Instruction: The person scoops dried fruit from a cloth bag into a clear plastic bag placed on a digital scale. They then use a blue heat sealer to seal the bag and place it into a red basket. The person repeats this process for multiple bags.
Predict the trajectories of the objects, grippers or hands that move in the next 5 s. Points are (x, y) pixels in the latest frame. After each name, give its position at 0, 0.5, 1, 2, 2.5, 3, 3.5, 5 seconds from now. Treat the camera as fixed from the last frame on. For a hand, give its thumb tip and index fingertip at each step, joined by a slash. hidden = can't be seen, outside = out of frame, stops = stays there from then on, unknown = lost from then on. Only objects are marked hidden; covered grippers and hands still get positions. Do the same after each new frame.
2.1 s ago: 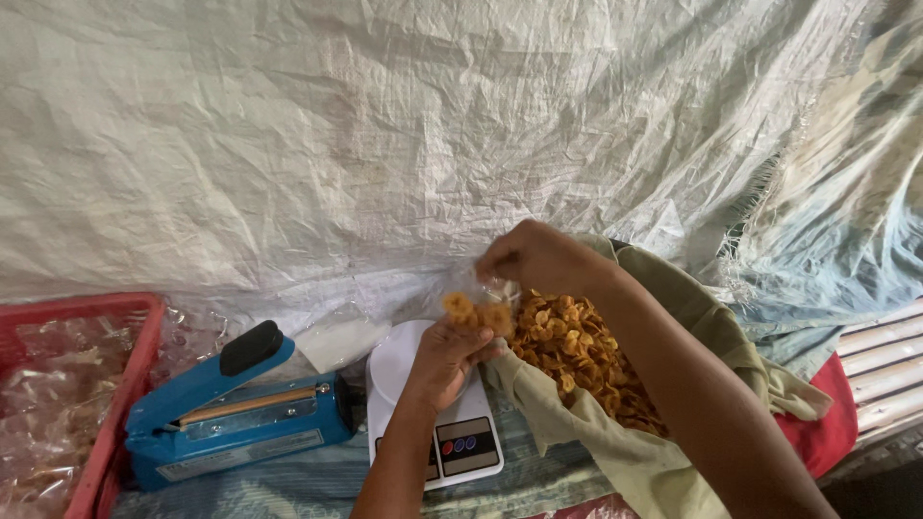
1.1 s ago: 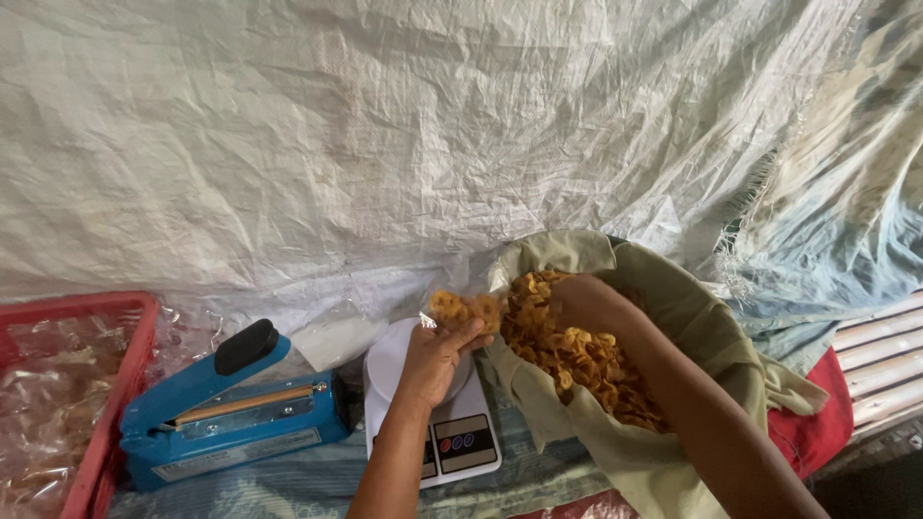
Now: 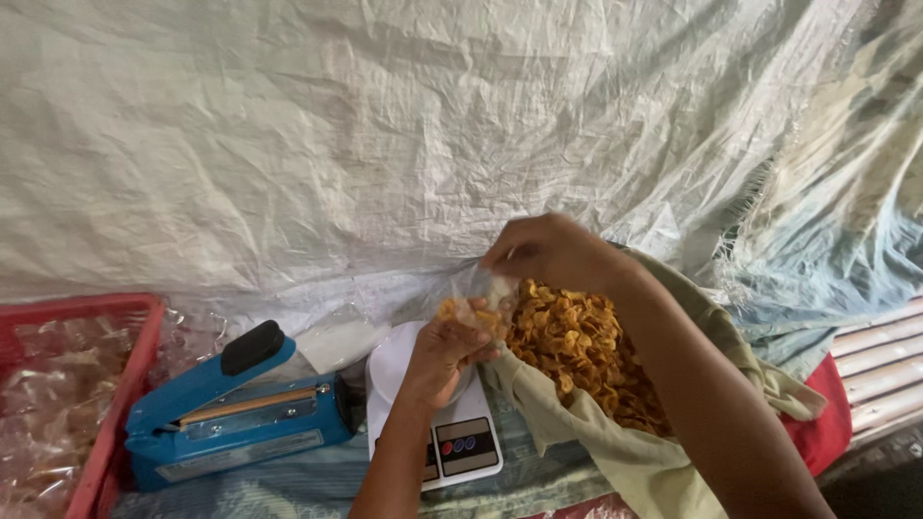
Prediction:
right hand: (500, 267)/(490, 262) (576, 334)/(570, 333) (572, 298)/(574, 296) (500, 281)/(487, 274) (587, 290)/(591, 283) (559, 293)/(560, 288) (586, 285)/(583, 286) (560, 251)/(560, 245)

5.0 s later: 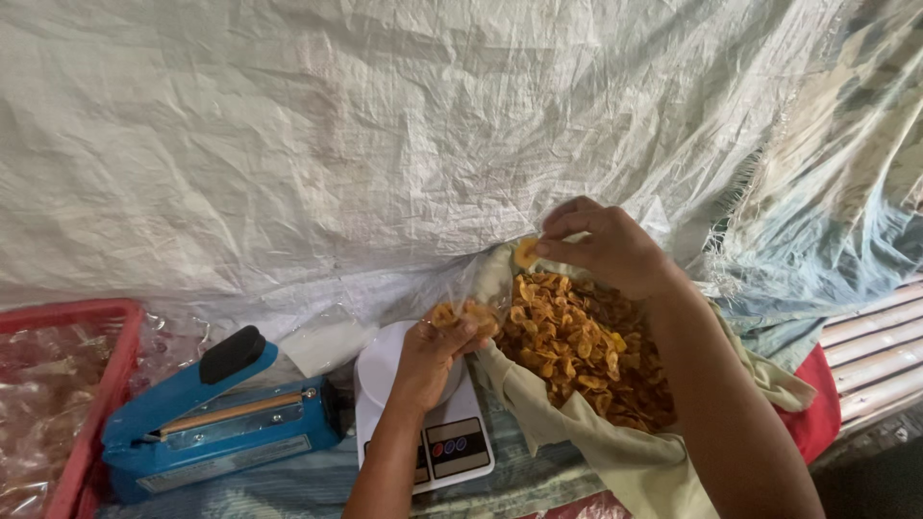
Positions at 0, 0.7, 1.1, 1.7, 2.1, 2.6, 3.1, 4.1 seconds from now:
left hand: (470, 323)/(472, 308) (464, 322)/(463, 308) (463, 321)/(468, 312) (471, 325)/(474, 312) (474, 341)/(453, 285) (460, 321)/(457, 300) (466, 326)/(464, 306) (467, 326)/(466, 306)
right hand: (542, 251)/(542, 245) (496, 268)/(482, 258) (543, 319)/(530, 307) (546, 256)/(539, 248) (483, 274)/(463, 267) (509, 274)/(495, 269) (546, 253)/(545, 246) (509, 308)/(504, 294)

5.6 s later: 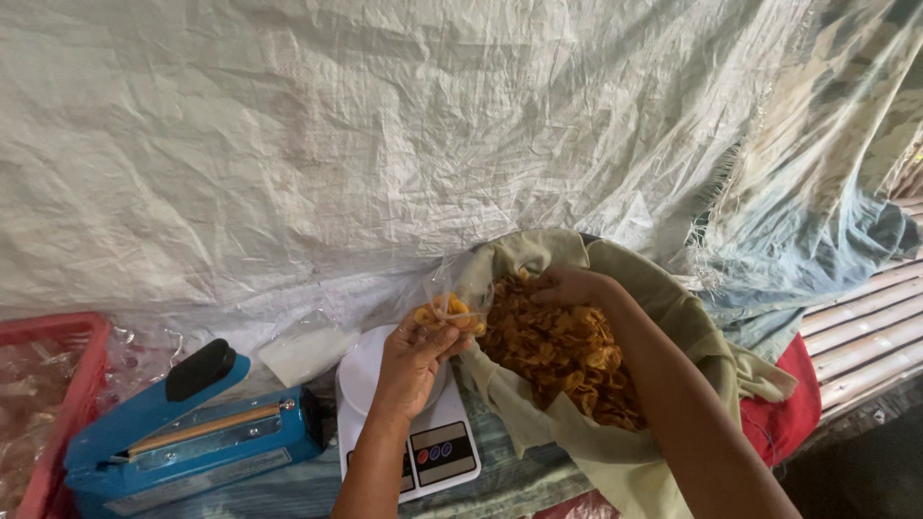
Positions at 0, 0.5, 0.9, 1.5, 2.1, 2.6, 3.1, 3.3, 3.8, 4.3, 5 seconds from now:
right hand: (536, 301)/(536, 289) (551, 295)/(530, 284) (565, 319)/(555, 315) (557, 336)/(562, 330) (561, 252)/(555, 255) (475, 289)/(460, 275) (515, 260)/(497, 249) (536, 317)/(521, 305) (541, 270)/(538, 263) (460, 295)/(448, 289) (530, 287)/(531, 291)

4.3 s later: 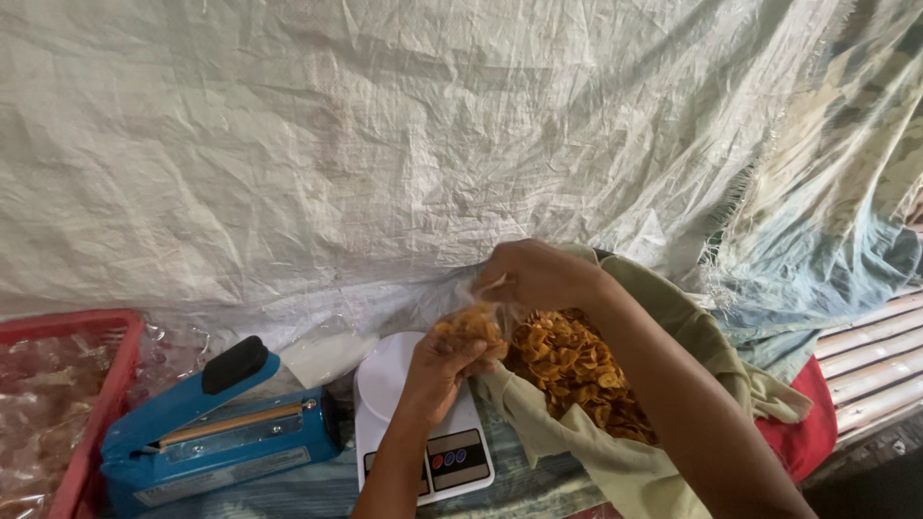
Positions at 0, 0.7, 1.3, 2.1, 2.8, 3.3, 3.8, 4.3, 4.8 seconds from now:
clear plastic bag of dried fruit chips: (473, 323) (465, 320) (463, 320) (470, 323) (453, 310) (457, 315) (462, 317) stops
left hand: (480, 342)/(476, 316) (470, 333)/(473, 317) (468, 333)/(470, 319) (467, 335)/(474, 317) (453, 326)/(460, 310) (461, 326)/(464, 319) (466, 326)/(464, 320) (468, 328)/(464, 327) (466, 330)/(459, 334)
right hand: (482, 298)/(470, 292) (548, 294)/(549, 298) (569, 315)/(566, 312) (500, 294)/(477, 291) (531, 277)/(532, 283) (561, 310)/(560, 312) (545, 324)/(555, 322) (558, 319)/(553, 318) (546, 349)/(544, 333)

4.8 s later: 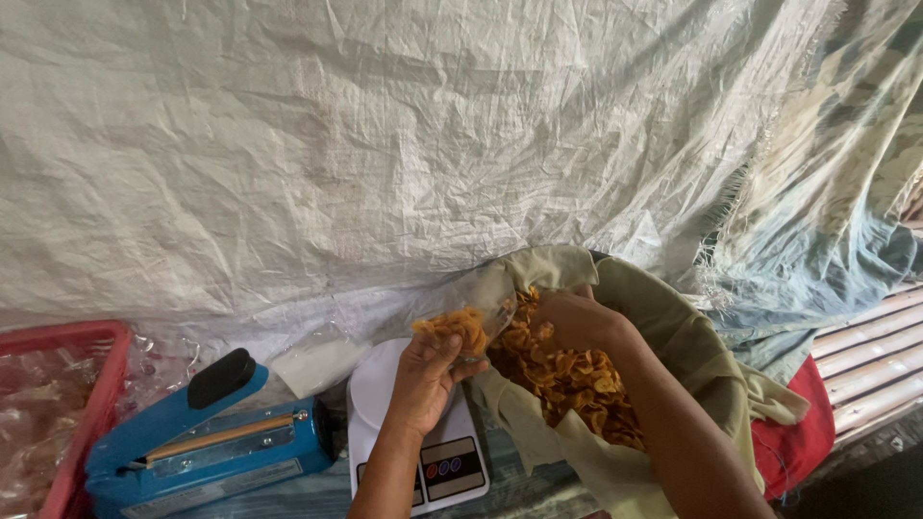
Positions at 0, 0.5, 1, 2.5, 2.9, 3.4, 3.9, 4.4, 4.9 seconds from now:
left hand: (455, 338)/(448, 343) (458, 342)/(461, 333) (461, 344)/(474, 330) (455, 336)/(458, 318) (452, 339)/(456, 318) (453, 336)/(460, 321) (457, 338)/(461, 324) (472, 347)/(472, 329) (464, 350)/(472, 315)
right hand: (537, 355)/(534, 338) (558, 289)/(553, 287) (470, 299)/(444, 276) (558, 371)/(545, 355) (568, 293)/(576, 296) (510, 334)/(508, 320) (523, 318)/(527, 313) (498, 283)/(492, 277) (473, 278)/(461, 274)

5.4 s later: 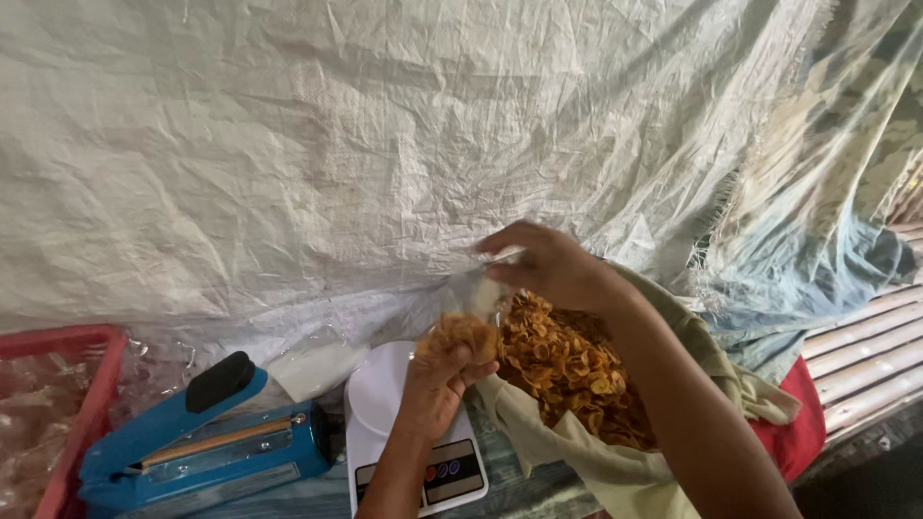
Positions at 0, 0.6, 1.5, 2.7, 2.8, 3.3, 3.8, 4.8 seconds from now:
clear plastic bag of dried fruit chips: (460, 332) (450, 325) (452, 325) (453, 327) (453, 326) (472, 333) (466, 326) (387, 375)
left hand: (463, 347)/(470, 327) (451, 334)/(462, 319) (456, 335)/(465, 320) (458, 339)/(468, 324) (459, 338)/(469, 325) (477, 352)/(481, 329) (465, 355)/(458, 311) (317, 322)/(309, 302)
right hand: (497, 273)/(485, 253) (551, 336)/(538, 314) (558, 324)/(561, 322) (563, 343)/(572, 337) (565, 337)/(576, 335) (521, 293)/(529, 286) (472, 279)/(452, 272) (397, 357)/(386, 361)

